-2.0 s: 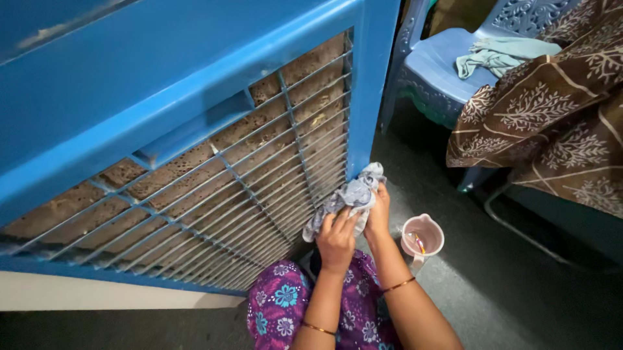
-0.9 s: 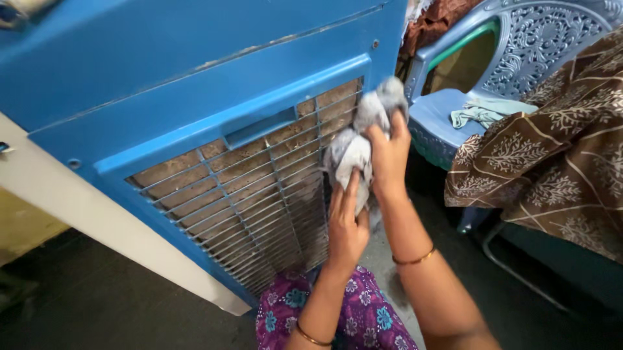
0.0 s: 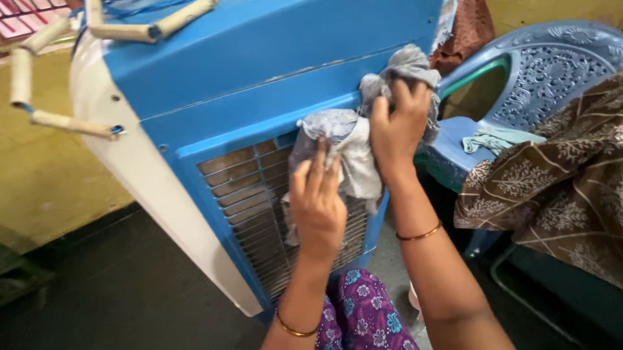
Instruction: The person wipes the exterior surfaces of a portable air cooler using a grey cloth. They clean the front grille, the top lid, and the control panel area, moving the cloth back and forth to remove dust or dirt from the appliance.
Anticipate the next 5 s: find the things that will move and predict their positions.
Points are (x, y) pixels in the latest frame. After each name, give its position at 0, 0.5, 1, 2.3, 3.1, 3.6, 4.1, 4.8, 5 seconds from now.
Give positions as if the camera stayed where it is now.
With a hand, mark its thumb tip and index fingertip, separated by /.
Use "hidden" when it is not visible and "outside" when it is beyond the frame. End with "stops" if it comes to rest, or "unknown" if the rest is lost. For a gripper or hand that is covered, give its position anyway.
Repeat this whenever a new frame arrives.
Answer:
grey cloth: (355, 136) (178, 169) (268, 148) (264, 180) (266, 177) (272, 181) (269, 184) (262, 184) (263, 185)
left hand: (326, 181)/(335, 154) (130, 207)/(108, 177) (225, 179)/(168, 145) (261, 186)/(239, 162) (266, 184)/(235, 162) (264, 182)/(234, 162) (263, 187)/(233, 163) stops
right hand: (384, 98)/(389, 83) (211, 157)/(220, 112) (324, 107)/(341, 85) (298, 156)/(308, 124) (294, 157)/(283, 130) (324, 146)/(319, 132) (297, 144)/(307, 129) (282, 165)/(275, 146) (285, 160)/(280, 146)

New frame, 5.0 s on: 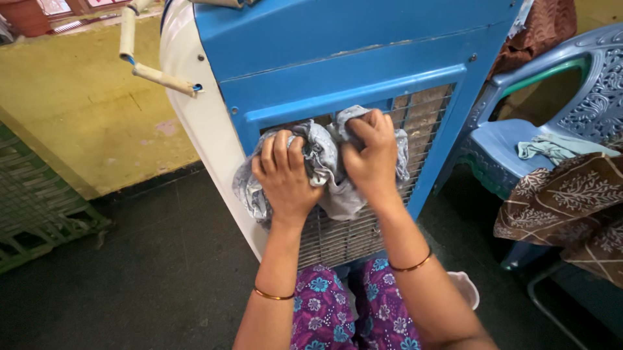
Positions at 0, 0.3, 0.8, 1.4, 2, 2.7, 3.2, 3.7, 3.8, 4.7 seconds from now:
right hand: (351, 142)/(349, 127) (350, 150)/(348, 135) (365, 142)/(370, 122) (366, 138)/(380, 119) (357, 143)/(354, 128) (352, 139)/(347, 129) (337, 151)/(327, 137) (337, 150)/(324, 137) (338, 153)/(330, 139) (360, 143)/(358, 130)

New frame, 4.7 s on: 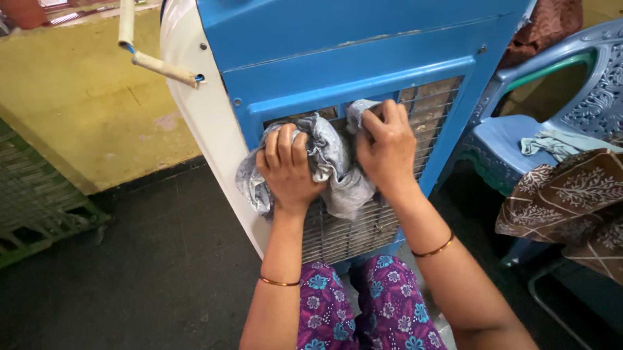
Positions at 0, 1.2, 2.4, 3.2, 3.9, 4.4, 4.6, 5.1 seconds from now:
grey cloth: (329, 163) (333, 165) (336, 174) (280, 191) (284, 199) (342, 220) (382, 223) (368, 257)
blue and white air cooler: (339, 122) (339, 122) (339, 122) (339, 122) (332, 119) (316, 128) (314, 130) (306, 138)
left hand: (328, 154)/(302, 133) (327, 155)/(300, 132) (321, 169)/(298, 143) (227, 189)/(221, 176) (233, 192)/(214, 177) (306, 225)/(275, 204) (349, 228)/(317, 207) (318, 244)/(286, 222)
right hand: (365, 133)/(363, 120) (381, 124)/(390, 107) (398, 161)/(405, 153) (300, 189)/(298, 169) (312, 186)/(337, 173) (366, 181)/(374, 164) (391, 191)/(393, 174) (402, 223)/(431, 204)

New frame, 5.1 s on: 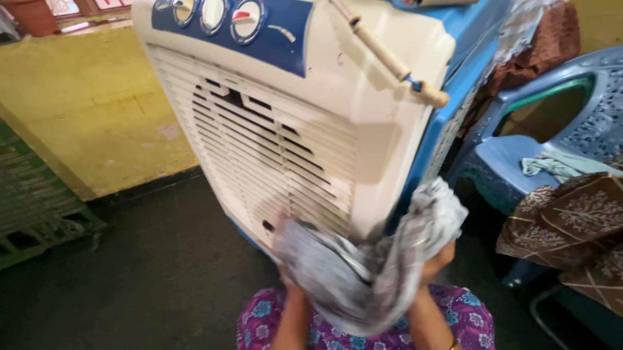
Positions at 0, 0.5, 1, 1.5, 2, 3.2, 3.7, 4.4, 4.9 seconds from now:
grey cloth: (370, 262) (324, 220) (324, 227) (364, 234) (424, 224) (354, 178) (353, 185) (334, 37) (443, 111)
blue and white air cooler: (311, 141) (316, 142) (313, 154) (321, 145) (324, 146) (344, 135) stops
left hand: (319, 248)/(289, 224) (278, 185)/(259, 169) (270, 180)/(257, 168) (306, 205)/(292, 185) (370, 221)/(351, 198) (321, 199)/(298, 171) (320, 195)/(302, 170) (266, 16)/outside (251, 150)/(258, 150)
right hand: (405, 230)/(435, 211) (343, 241)/(354, 220) (348, 237)/(364, 218) (403, 229)/(430, 212) (466, 186)/(490, 172) (374, 130)/(372, 108) (368, 136)/(369, 125) outside (436, 93)/(437, 77)

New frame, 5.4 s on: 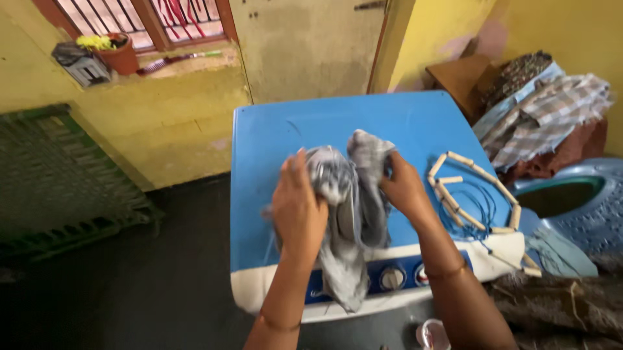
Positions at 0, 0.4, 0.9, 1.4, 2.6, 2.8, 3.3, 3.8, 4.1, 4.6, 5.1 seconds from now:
grey cloth: (343, 209) (309, 184) (310, 184) (315, 188) (288, 151) (299, 147) (316, 137) (360, 137) (355, 139) (370, 120) (384, 123)
blue power cord with beige sleeves and white plug: (475, 202) (454, 166) (487, 165) (483, 173) (483, 173) (483, 173) (483, 173) (496, 192) (493, 198) stops
left hand: (324, 196)/(299, 161) (360, 205)/(337, 157) (361, 205)/(334, 160) (310, 173)/(290, 143) (282, 136)/(264, 114) (298, 129)/(279, 106) (328, 125)/(307, 105) (385, 133)/(352, 104) (354, 130)/(335, 100) (368, 103)/(350, 82) (388, 105)/(370, 87)
right hand: (383, 177)/(386, 163) (410, 185)/(406, 169) (428, 146)/(431, 128) (324, 172)/(331, 144) (288, 125)/(291, 112) (303, 118)/(306, 107) (339, 132)/(343, 114) (437, 146)/(437, 131) (345, 112)/(363, 93) (368, 87)/(375, 78) (391, 92)/(399, 86)

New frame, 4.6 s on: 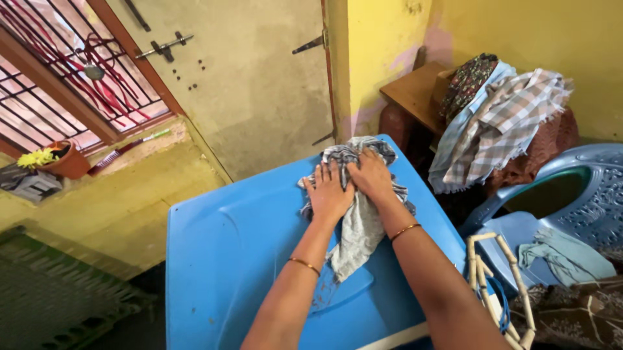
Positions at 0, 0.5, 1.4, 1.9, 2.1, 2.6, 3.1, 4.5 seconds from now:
grey cloth: (356, 198) (371, 200) (451, 317) (437, 292) (436, 303) (388, 336) (378, 277) (314, 280)
left hand: (351, 182)/(331, 160) (373, 183)/(352, 164) (455, 349)/(428, 293) (434, 287)/(412, 249) (424, 301)/(408, 264) (362, 349)/(356, 306) (342, 265)/(325, 239) (299, 289)/(276, 257)
right hand: (351, 164)/(358, 151) (375, 167)/(384, 156) (464, 313)/(474, 284) (442, 254)/(458, 238) (435, 269)/(452, 256) (384, 307)/(405, 295) (346, 230)/(353, 219) (292, 284)/(290, 247)

